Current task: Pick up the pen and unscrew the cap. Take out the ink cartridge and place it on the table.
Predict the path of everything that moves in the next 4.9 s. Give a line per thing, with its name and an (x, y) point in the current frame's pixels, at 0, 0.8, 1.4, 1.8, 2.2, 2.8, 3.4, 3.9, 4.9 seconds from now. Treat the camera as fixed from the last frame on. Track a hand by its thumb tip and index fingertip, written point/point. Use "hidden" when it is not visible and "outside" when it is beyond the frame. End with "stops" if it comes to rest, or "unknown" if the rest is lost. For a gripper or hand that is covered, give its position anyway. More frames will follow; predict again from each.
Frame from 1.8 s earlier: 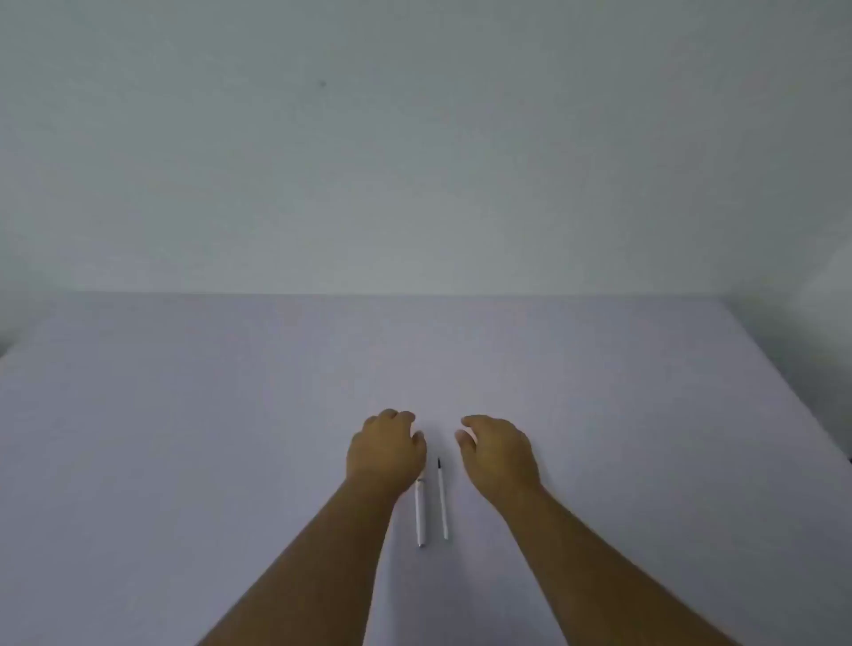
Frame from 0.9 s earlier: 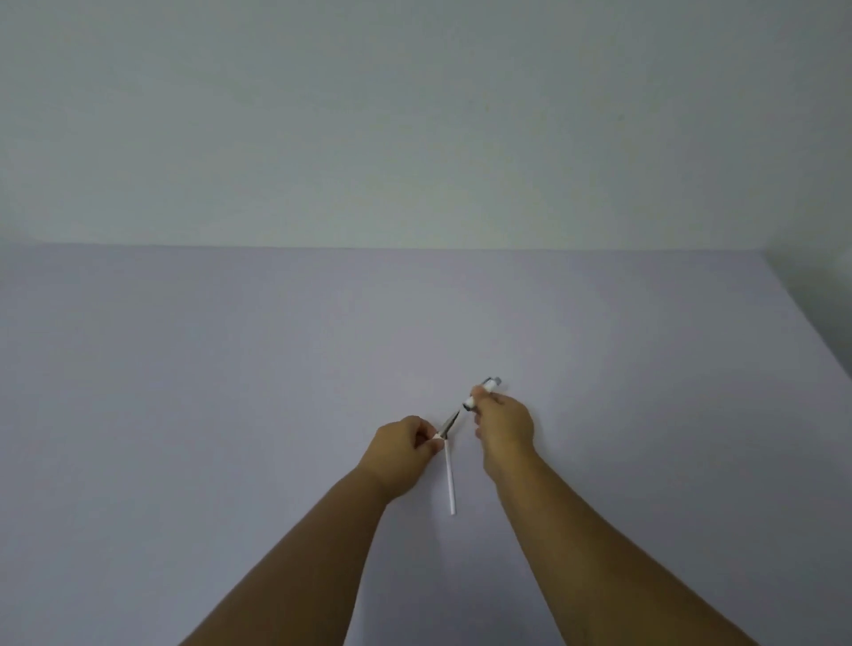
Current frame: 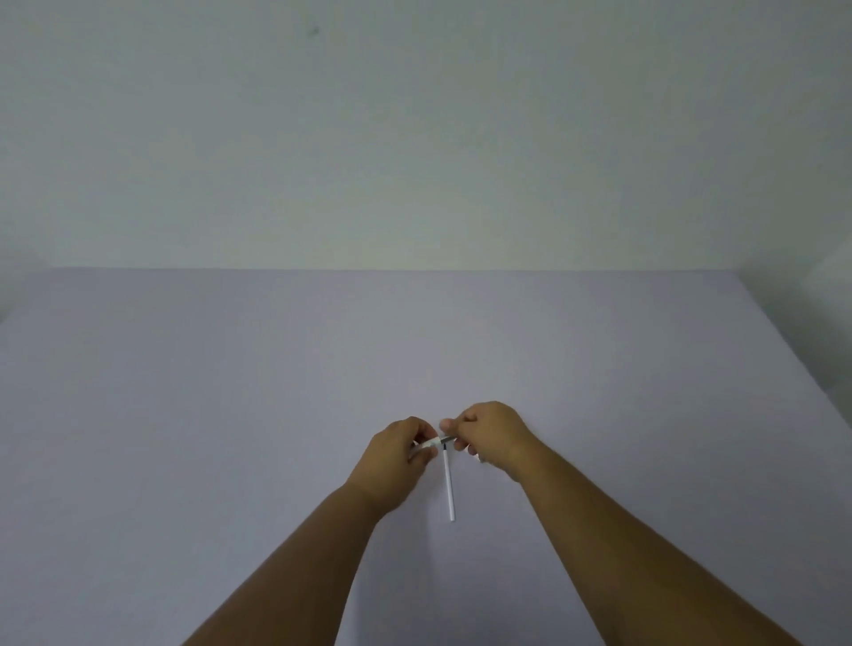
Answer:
white pen barrel: (425, 445) (421, 435) (422, 441) (424, 436) (424, 431) (426, 424) (414, 445) (414, 456) (416, 453)
silver pen tip section: (450, 438) (460, 426) (460, 428) (455, 428) (465, 419) (476, 401) (478, 459) (466, 480) (470, 484)
clear ink cartridge with dark tip: hidden hidden hidden hidden hidden (453, 408) (445, 421) (447, 435) (508, 481)
left hand: (430, 442)/(431, 440) (434, 429)/(429, 448) (433, 432)/(428, 445) (431, 426)/(428, 442) (435, 421)/(429, 440) (437, 414)/(442, 426) (422, 434)/(434, 436) (421, 447)/(433, 448) (419, 447)/(424, 453)
right hand: (441, 414)/(450, 440) (443, 431)/(447, 428) (447, 427)/(449, 426) (449, 415)/(452, 427) (452, 423)/(451, 412) (465, 407)/(462, 394) (478, 471)/(470, 459) (475, 481)/(473, 477) (498, 457)/(508, 475)

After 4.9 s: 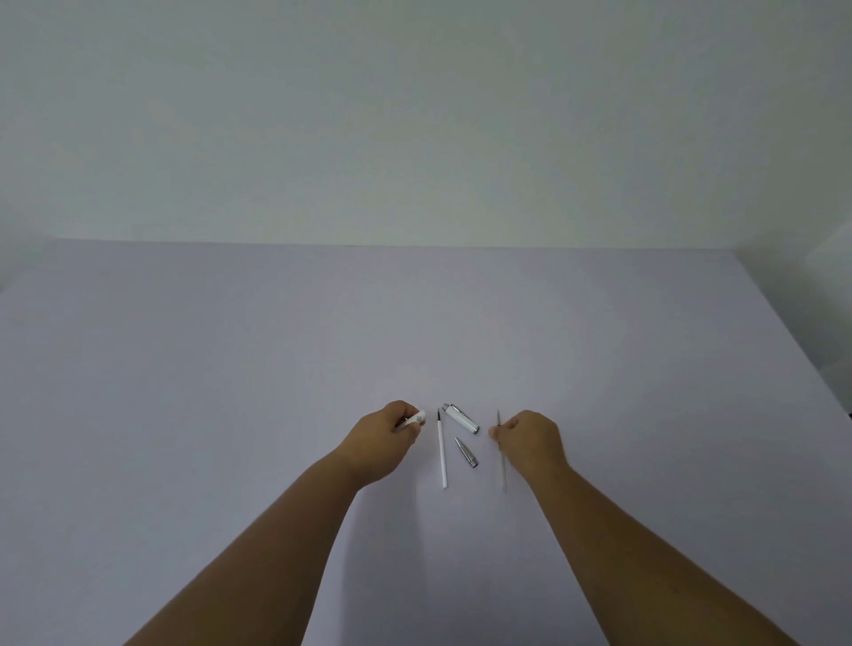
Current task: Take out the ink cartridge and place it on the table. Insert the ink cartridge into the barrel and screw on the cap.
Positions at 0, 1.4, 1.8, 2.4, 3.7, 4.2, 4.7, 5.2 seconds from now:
white pen barrel: (411, 421) (397, 426) (416, 420) (414, 419) (419, 420) (427, 420) (433, 415) (437, 414)
silver pen tip section: (466, 453) (466, 453) (466, 453) hidden (464, 395) (458, 407) stops
white ink cartridge: (442, 449) (442, 391) (463, 392) (437, 406) (439, 411) hidden hidden hidden
left hand: (414, 417)/(419, 422) (399, 425)/(405, 428) (416, 420)/(427, 425) (415, 418)/(422, 426) (418, 417)/(432, 419) (426, 418)/(432, 428) (432, 413)/(439, 424) (438, 411)/(442, 422)
right hand: (492, 428)/(502, 446) (457, 376)/(450, 390) (481, 379)/(471, 389) (463, 432)/(464, 440) (466, 393)/(465, 384) (446, 399)/(445, 407) (453, 382)/(451, 401) (455, 383)/(457, 407)

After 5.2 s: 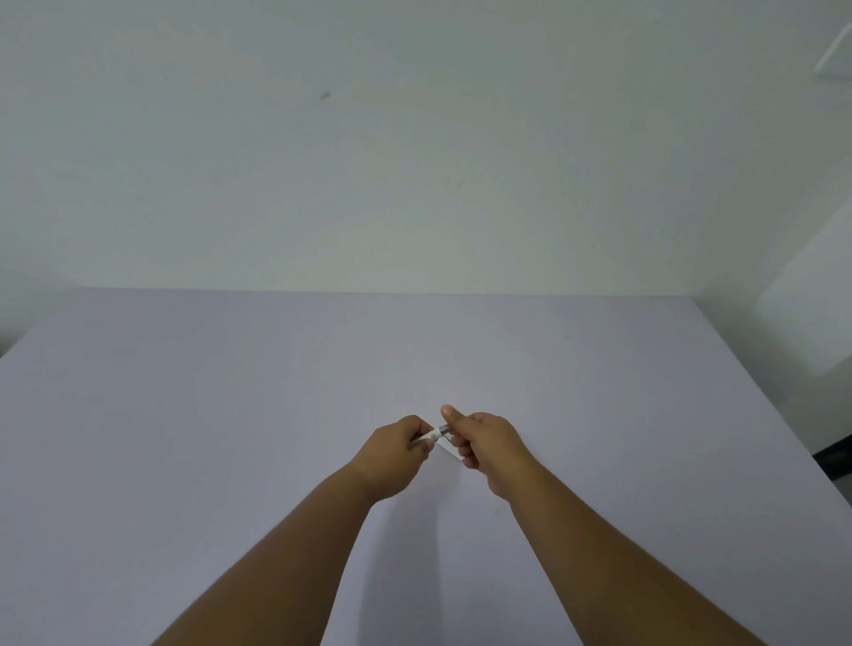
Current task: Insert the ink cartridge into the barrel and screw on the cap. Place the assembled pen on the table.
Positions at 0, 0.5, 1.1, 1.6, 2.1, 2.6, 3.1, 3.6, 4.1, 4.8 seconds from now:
white pen barrel: (426, 437) (424, 435) (429, 430) (430, 427) (411, 425) (401, 453) (408, 463) (418, 468) (428, 477) (440, 482)
white pen cap with clip: (450, 449) (450, 449) (450, 449) (450, 449) (450, 449) (440, 444) (446, 385) (436, 413) (432, 427) (442, 438)
silver pen tip section: (447, 428) (445, 427) (449, 422) (456, 416) (429, 408) (412, 408) (424, 419) hidden hidden hidden
clear ink cartridge with dark tip: hidden hidden hidden hidden (480, 466) (480, 466) (480, 466) (480, 466) (484, 471) (459, 459)
left hand: (427, 435)/(431, 444) (425, 433)/(428, 442) (432, 427)/(434, 437) (430, 424)/(431, 434) (410, 422)/(416, 425) (410, 441)/(412, 436) (417, 449)/(422, 446) (428, 445)/(432, 446) (431, 457)/(429, 458) (441, 466)/(438, 460)
right hand: (442, 409)/(444, 431) (444, 416)/(441, 430) (444, 409)/(444, 425) (447, 415)/(444, 421) (464, 409)/(460, 413) (441, 442)/(447, 439) (451, 382)/(444, 381) (439, 408)/(430, 417) (486, 434)/(487, 440) (464, 460)/(464, 466)

